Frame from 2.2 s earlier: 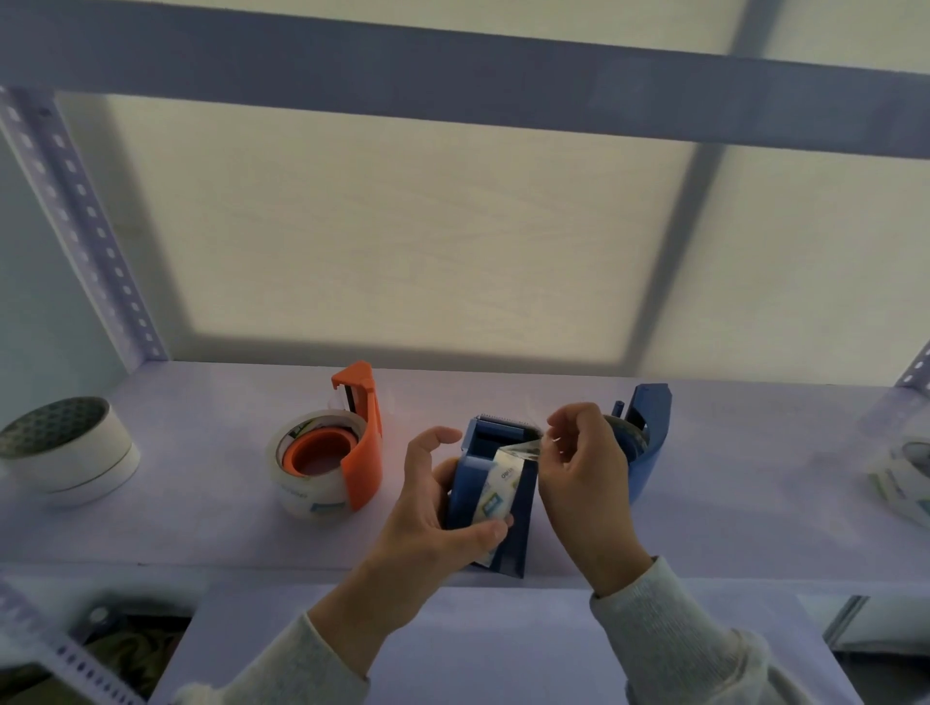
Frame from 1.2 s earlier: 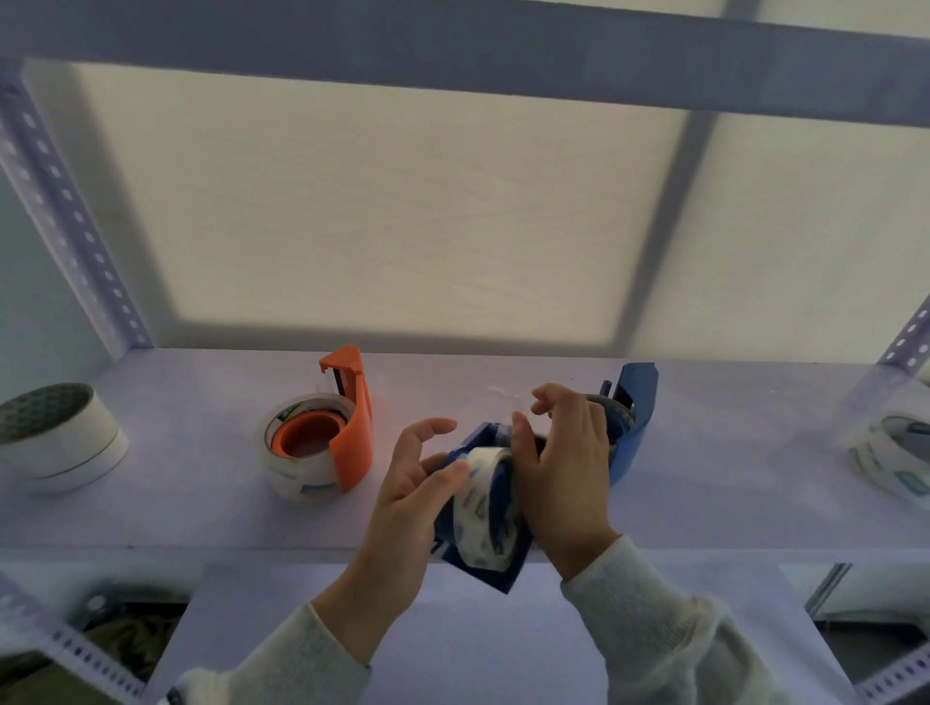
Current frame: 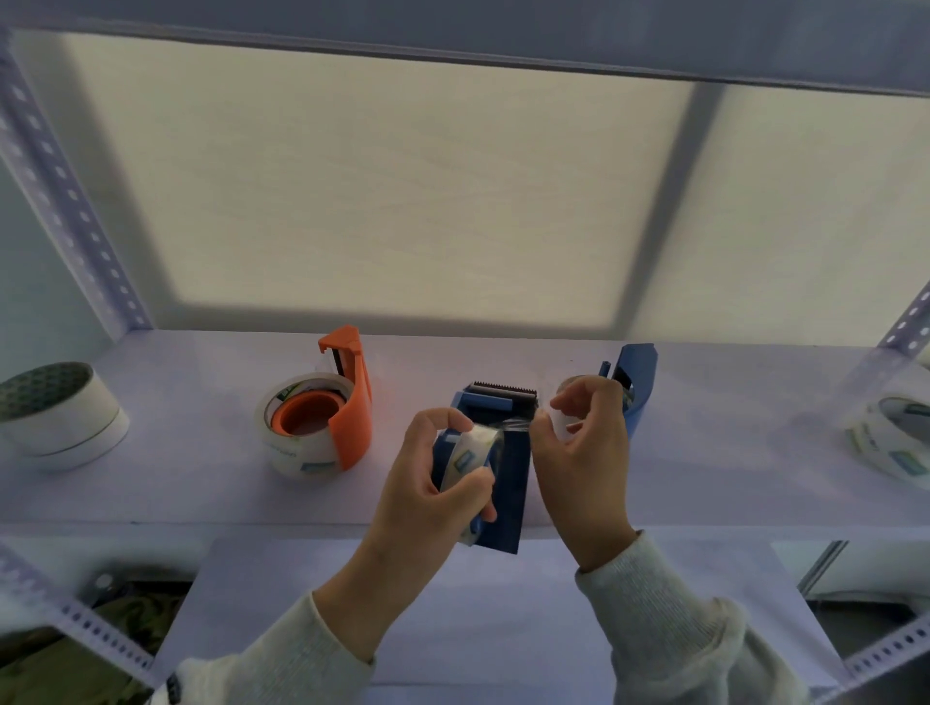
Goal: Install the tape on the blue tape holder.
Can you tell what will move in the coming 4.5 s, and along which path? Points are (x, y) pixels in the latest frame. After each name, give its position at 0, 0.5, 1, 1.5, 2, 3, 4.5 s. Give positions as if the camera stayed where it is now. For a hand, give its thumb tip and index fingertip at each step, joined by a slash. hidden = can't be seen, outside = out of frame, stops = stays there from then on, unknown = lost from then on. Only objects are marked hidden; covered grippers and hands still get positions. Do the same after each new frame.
blue tape dispenser with narrow tape roll: (487, 462) (500, 467) (504, 464) (501, 469) (492, 452) (482, 424) (537, 419)
left hand: (486, 472)/(478, 429) (508, 501)/(509, 456) (501, 506)/(502, 463) (501, 484)/(479, 469) (474, 467)/(454, 447) (425, 401)/(433, 394) (533, 438)/(514, 412)
right hand: (537, 411)/(560, 396) (536, 388)/(569, 371) (531, 363)/(564, 343) (590, 365)/(563, 352) (557, 364)/(553, 332) (542, 381)/(483, 383) (565, 380)/(561, 378)

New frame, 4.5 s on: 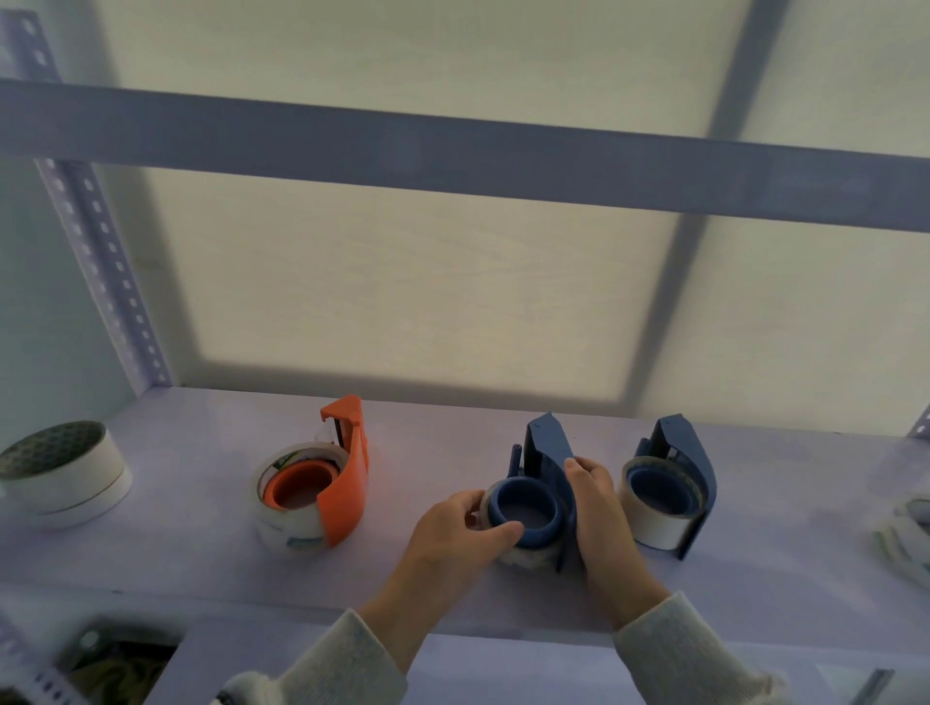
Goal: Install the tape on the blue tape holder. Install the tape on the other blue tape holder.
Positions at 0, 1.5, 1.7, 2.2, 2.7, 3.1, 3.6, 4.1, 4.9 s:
large blue tape dispenser: (671, 487) (671, 487) (687, 469) (760, 499) stops
wide clear tape roll: (910, 538) (910, 538) (910, 538) (910, 538) outside outside (680, 487) (659, 523) (679, 533)
empty cardboard tape core: (660, 503) (660, 503) (679, 504) (773, 520) stops
left hand: (525, 525)/(509, 493) (671, 429)/(637, 390) (659, 464)/(624, 446) (739, 456)/(694, 420) outside outside (682, 459)/(658, 427) (667, 489)/(591, 465) (761, 461)/(738, 467)
right hand: (562, 463)/(559, 459) (738, 481)/(727, 433) (694, 505)/(677, 482) (820, 487)/(799, 451) outside outside (731, 537)/(728, 463) (682, 552)/(687, 487) (770, 524)/(779, 482)

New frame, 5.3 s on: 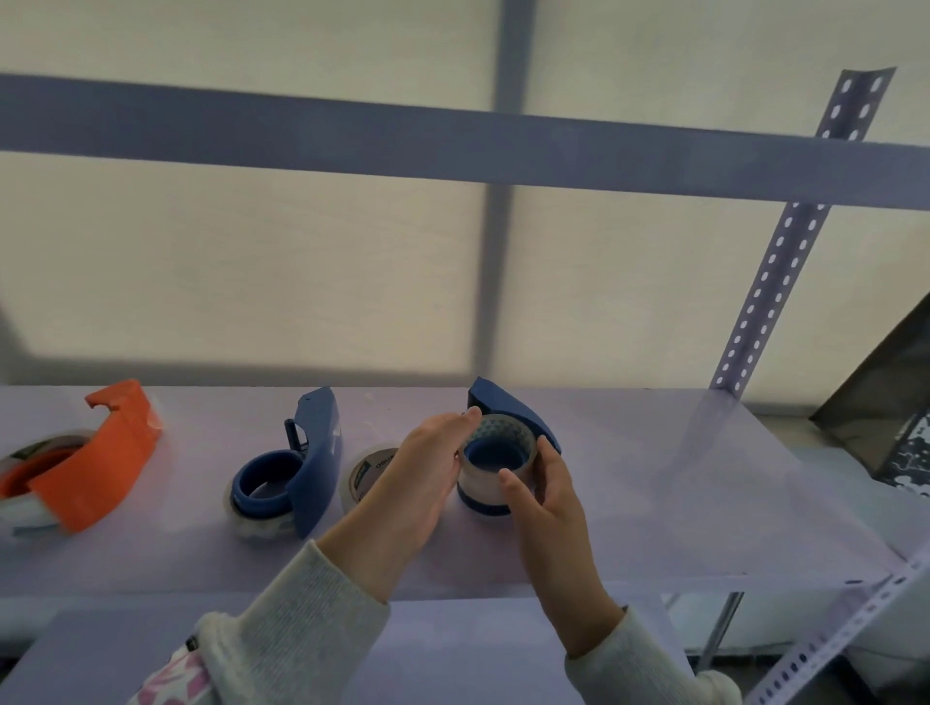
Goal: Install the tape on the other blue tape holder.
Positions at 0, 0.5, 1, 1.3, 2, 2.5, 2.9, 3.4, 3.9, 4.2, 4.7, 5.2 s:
wide clear tape roll: (369, 478) (369, 478) (369, 478) (369, 478) (369, 478) (377, 489) (388, 483) (481, 448) (502, 450) (516, 445) (491, 443) (493, 442)
empty cardboard tape core: (497, 459) (503, 447) (458, 413) (263, 402) (148, 499) stops
left hand: (480, 416)/(489, 422) (473, 431)/(463, 408) (409, 420)/(426, 396) (185, 400)/(212, 370) (113, 478)/(110, 470) (332, 500)/(340, 470) (406, 515)/(371, 464) (492, 505)/(471, 448) (547, 507)/(487, 442) (550, 509)/(477, 439) (516, 485)/(455, 419) (531, 489)/(479, 421)
right hand: (502, 472)/(534, 430) (518, 464)/(532, 422) (457, 454)/(487, 393) (264, 479)/(287, 392) (92, 573)/(144, 485) (391, 478)/(416, 436) (408, 488)/(416, 452) (518, 441)/(514, 406) (542, 437)/(526, 401) (546, 427)/(530, 399) (528, 428)/(519, 399) (539, 470)/(527, 425)

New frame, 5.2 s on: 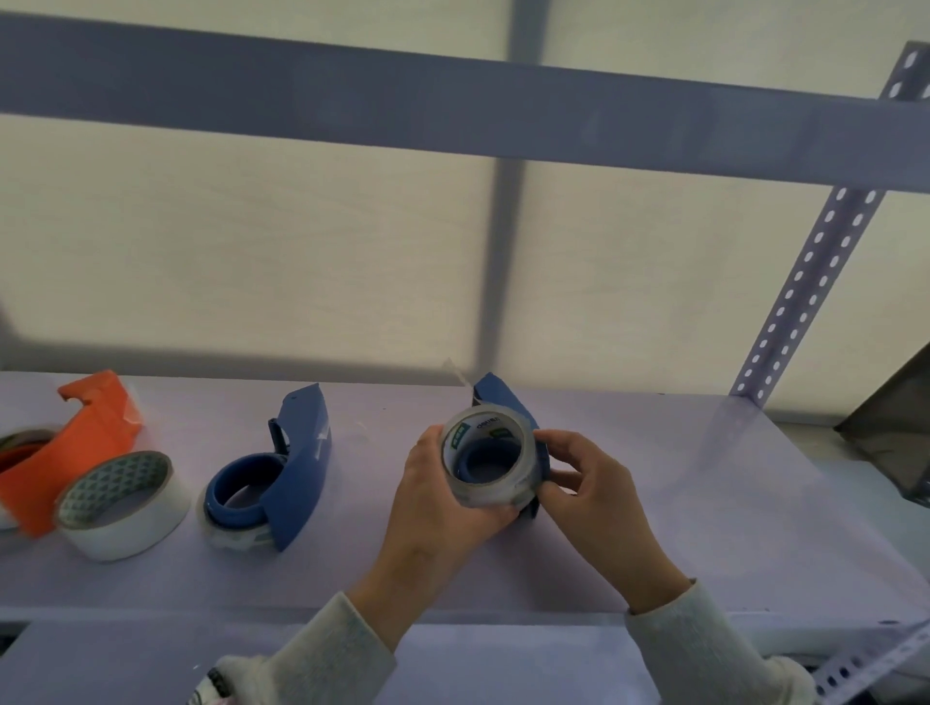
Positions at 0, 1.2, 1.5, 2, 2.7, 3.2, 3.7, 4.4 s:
large blue tape dispenser: (503, 440) (446, 472) (450, 496) (450, 505) (447, 513) (440, 513) (440, 520) (453, 531)
wide clear tape roll: (490, 455) (460, 500) (456, 539) (455, 542) (449, 550) (430, 548) (429, 558) (431, 559)
left hand: (531, 509)/(476, 430) (454, 480)/(469, 481) (467, 546)/(473, 529) (459, 607)/(463, 541) (478, 534)/(470, 527) (456, 518)/(458, 530) (463, 549)/(456, 549) (445, 521)/(460, 530)
right hand: (541, 484)/(529, 435) (526, 503)/(504, 497) (455, 448)/(456, 411) (474, 388)/(478, 408) (463, 373)/(468, 399) (473, 354)/(478, 381) (517, 328)/(518, 354) (546, 354)/(540, 371)

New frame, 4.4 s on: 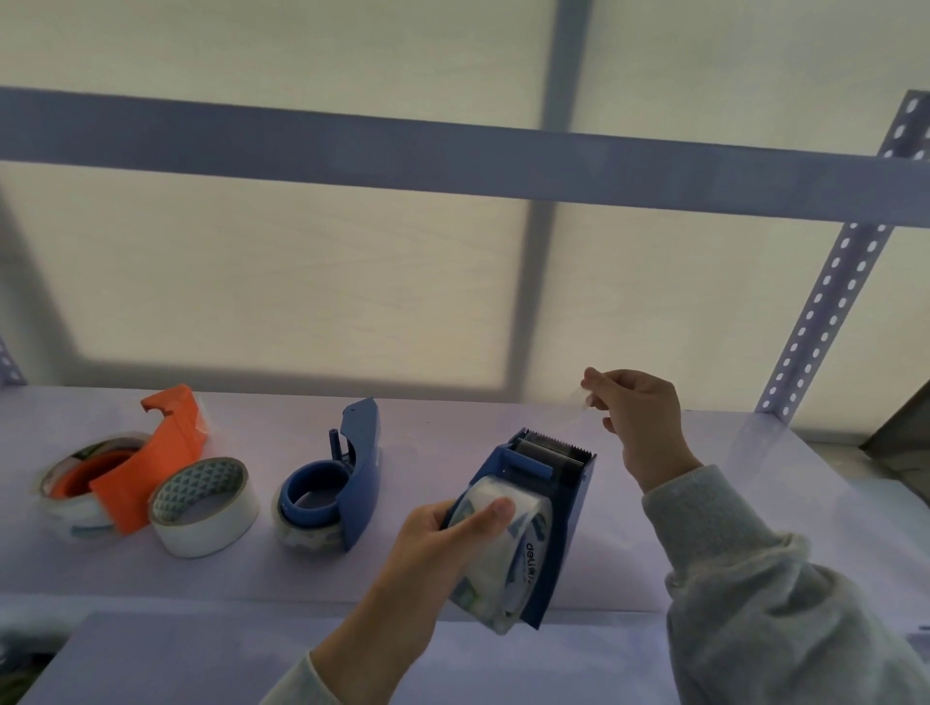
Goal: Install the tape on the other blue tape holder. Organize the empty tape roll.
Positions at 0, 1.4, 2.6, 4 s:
large blue tape dispenser: (523, 523) (570, 469) (557, 491) hidden
wide clear tape roll: (498, 552) (558, 494) (548, 513) hidden
empty cardboard tape core: (202, 506) (202, 506) (202, 506) outside
left hand: (522, 511)/(523, 526) (503, 447)/(520, 466) (150, 504)/(154, 505) outside
right hand: (587, 369)/(582, 385) (604, 456)/(581, 436) (174, 554)/(196, 493) outside

